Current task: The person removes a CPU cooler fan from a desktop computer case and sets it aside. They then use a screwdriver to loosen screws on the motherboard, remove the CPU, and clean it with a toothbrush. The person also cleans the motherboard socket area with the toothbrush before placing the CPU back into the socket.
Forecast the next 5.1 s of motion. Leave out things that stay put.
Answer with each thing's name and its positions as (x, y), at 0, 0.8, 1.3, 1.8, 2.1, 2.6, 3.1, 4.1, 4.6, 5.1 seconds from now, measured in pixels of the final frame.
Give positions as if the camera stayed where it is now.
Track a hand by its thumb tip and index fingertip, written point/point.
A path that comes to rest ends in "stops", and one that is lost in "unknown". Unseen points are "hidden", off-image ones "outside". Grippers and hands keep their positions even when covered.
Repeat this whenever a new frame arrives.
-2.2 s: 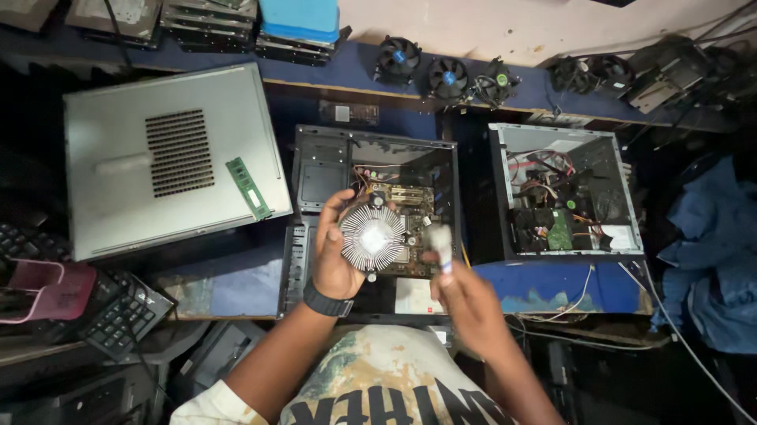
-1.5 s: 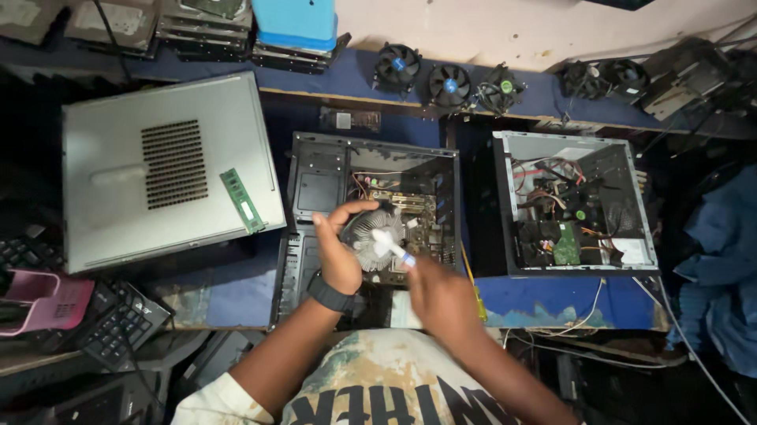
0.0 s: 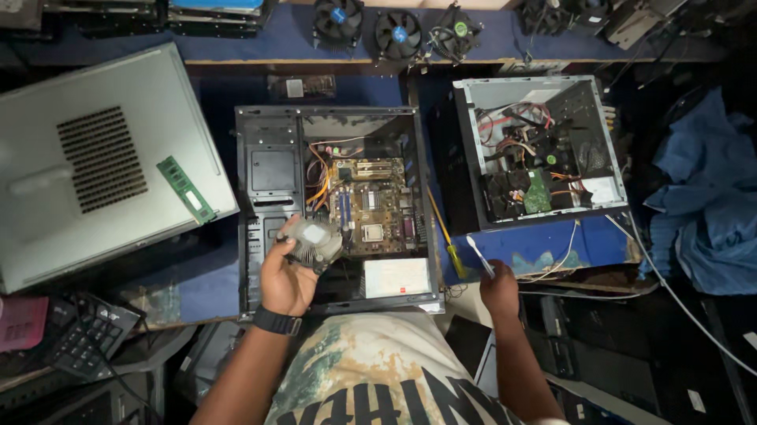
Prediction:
CPU cooler fan with round heatsink: (312, 240) (219, 243) (137, 206) (143, 215) (135, 208) (114, 209) stops
white and blue toothbrush: (481, 259) (481, 280) (464, 257) stops
long yellow screwdriver: (448, 241) (448, 241) (448, 241) (448, 241) (448, 241) (431, 229) (433, 205) (294, 98) (428, 161) (414, 166)
left hand: (290, 243)/(298, 216) (234, 252)/(186, 219) (155, 219)/(129, 181) (162, 226)/(130, 191) (154, 219)/(118, 198) (216, 227)/(211, 218) (275, 235)/(271, 226) (333, 252)/(343, 240) (350, 253)/(347, 253) (349, 254)/(350, 253)
right hand: (485, 272)/(488, 262) (450, 243)/(453, 238) (376, 272)/(377, 269) (455, 245)/(454, 245) (452, 266)/(458, 263) (446, 262)/(460, 251) (478, 253)/(484, 252) (398, 247)/(408, 210) (463, 245)/(483, 223) (441, 248)/(455, 225)

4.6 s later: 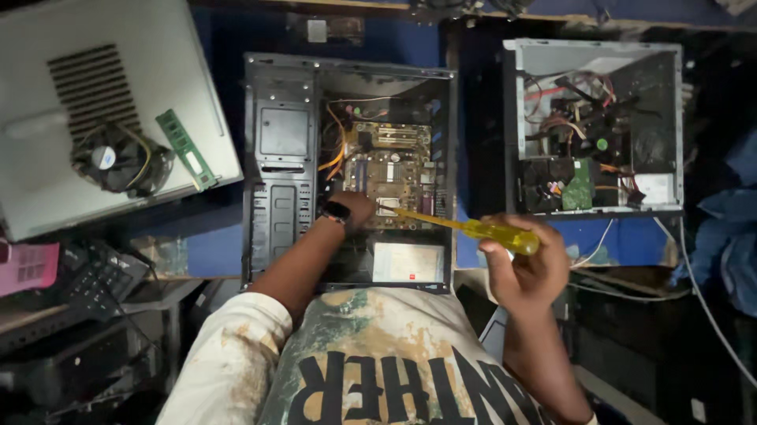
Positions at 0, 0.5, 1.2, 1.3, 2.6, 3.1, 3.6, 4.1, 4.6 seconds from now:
long yellow screwdriver: (464, 227) (445, 232) (357, 236) (341, 236) (331, 234) (309, 255) (311, 251) (322, 248) (296, 255)
left hand: (361, 213)/(358, 212) (360, 214)/(361, 212) (360, 237)/(369, 224) (360, 234)/(364, 225) (356, 229)/(363, 219) (354, 230)/(353, 225) (351, 226)/(354, 216) (350, 220)/(355, 211) (351, 225)/(357, 217)
right hand: (485, 240)/(514, 219) (460, 240)/(480, 216) (388, 244)/(400, 212) (375, 241)/(385, 210) (354, 239)/(369, 217) (359, 249)/(346, 223) (349, 237)/(344, 215) (356, 229)/(354, 208) (344, 237)/(341, 225)

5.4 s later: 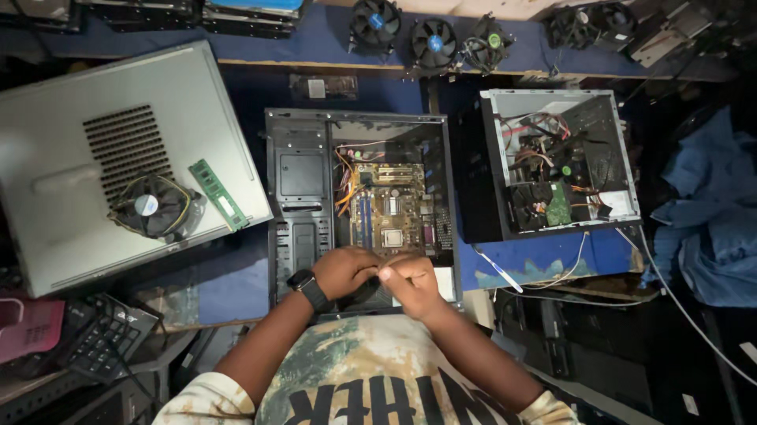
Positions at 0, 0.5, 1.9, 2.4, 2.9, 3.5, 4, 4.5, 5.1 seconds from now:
long yellow screwdriver: (381, 269) (381, 270) (396, 275) (393, 276) (496, 259) (494, 235) (485, 273) (470, 278) (467, 265)
left hand: (376, 273)/(381, 265) (376, 274)/(383, 265) (372, 268)/(381, 261) (375, 268)/(383, 260) (379, 260)/(381, 240) (379, 260)/(379, 246) (381, 261)/(381, 248) (385, 269)/(378, 262) (386, 265)/(384, 254)
right hand: (383, 270)/(397, 292) (382, 269)/(391, 293) (379, 261)/(383, 274) (370, 283)/(391, 284) (627, 315)/(558, 301) (513, 246)/(503, 247) (497, 302)/(494, 293) (465, 305)/(460, 311) (477, 293)/(489, 289)

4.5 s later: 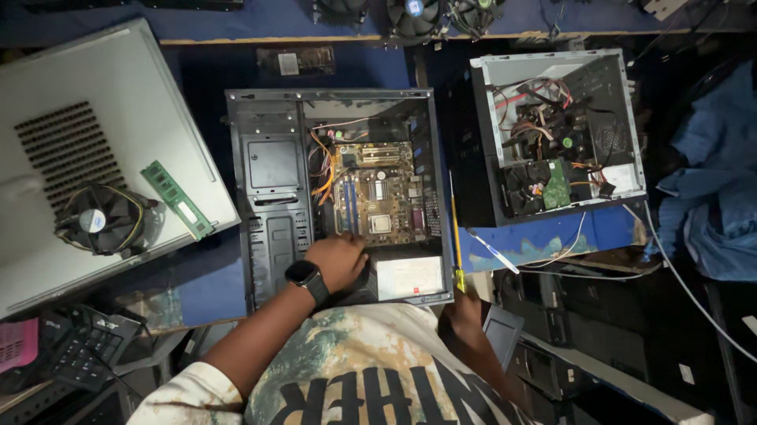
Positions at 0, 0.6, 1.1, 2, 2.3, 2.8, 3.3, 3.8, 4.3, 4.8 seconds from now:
long yellow screwdriver: (458, 254) (453, 243) (470, 249) (506, 261) (518, 221) (396, 230) (398, 231) (391, 223) (391, 216) (380, 216)
left hand: (365, 257)/(358, 249) (366, 253)/(364, 241) (355, 227)/(355, 218) (369, 209)/(372, 187) (423, 208)/(445, 180) (397, 214)/(401, 201) (391, 211)/(392, 201) (390, 221)/(393, 198) (392, 208)/(392, 198) (394, 211)/(393, 195)
right hand: (453, 282)/(449, 287) (464, 273)/(477, 267) (416, 163)/(415, 154) (535, 298)/(537, 289) (562, 271)/(572, 253) (395, 255)/(398, 231) (388, 240)/(390, 231) (382, 232)/(385, 219) (382, 226)/(384, 206) (371, 224)/(372, 206)

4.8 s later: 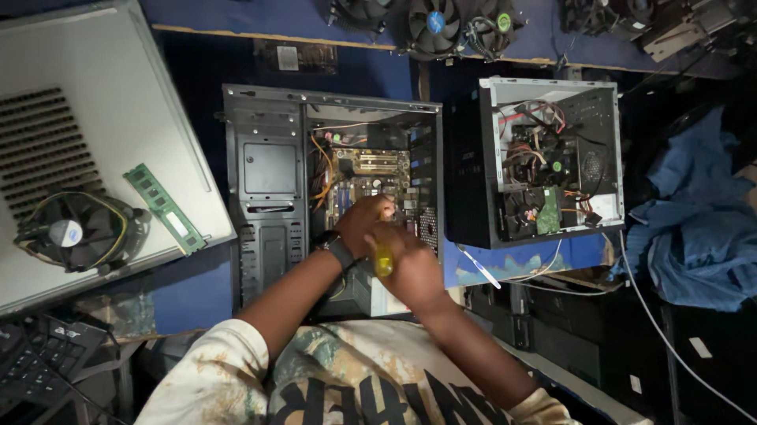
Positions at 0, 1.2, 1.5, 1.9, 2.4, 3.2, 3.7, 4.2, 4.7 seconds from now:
long yellow screwdriver: (384, 246) (308, 297) stops
left hand: (392, 228)/(391, 211) (338, 250)/(343, 239) (333, 246)/(338, 236) stops
right hand: (372, 250)/(376, 232) (384, 194)/(389, 185) (381, 178)/(383, 179) (382, 171)/(383, 175) (382, 175)/(386, 176) (376, 176)/(387, 172) (378, 160)/(378, 165) (382, 170)/(389, 176) (384, 173)/(388, 172)

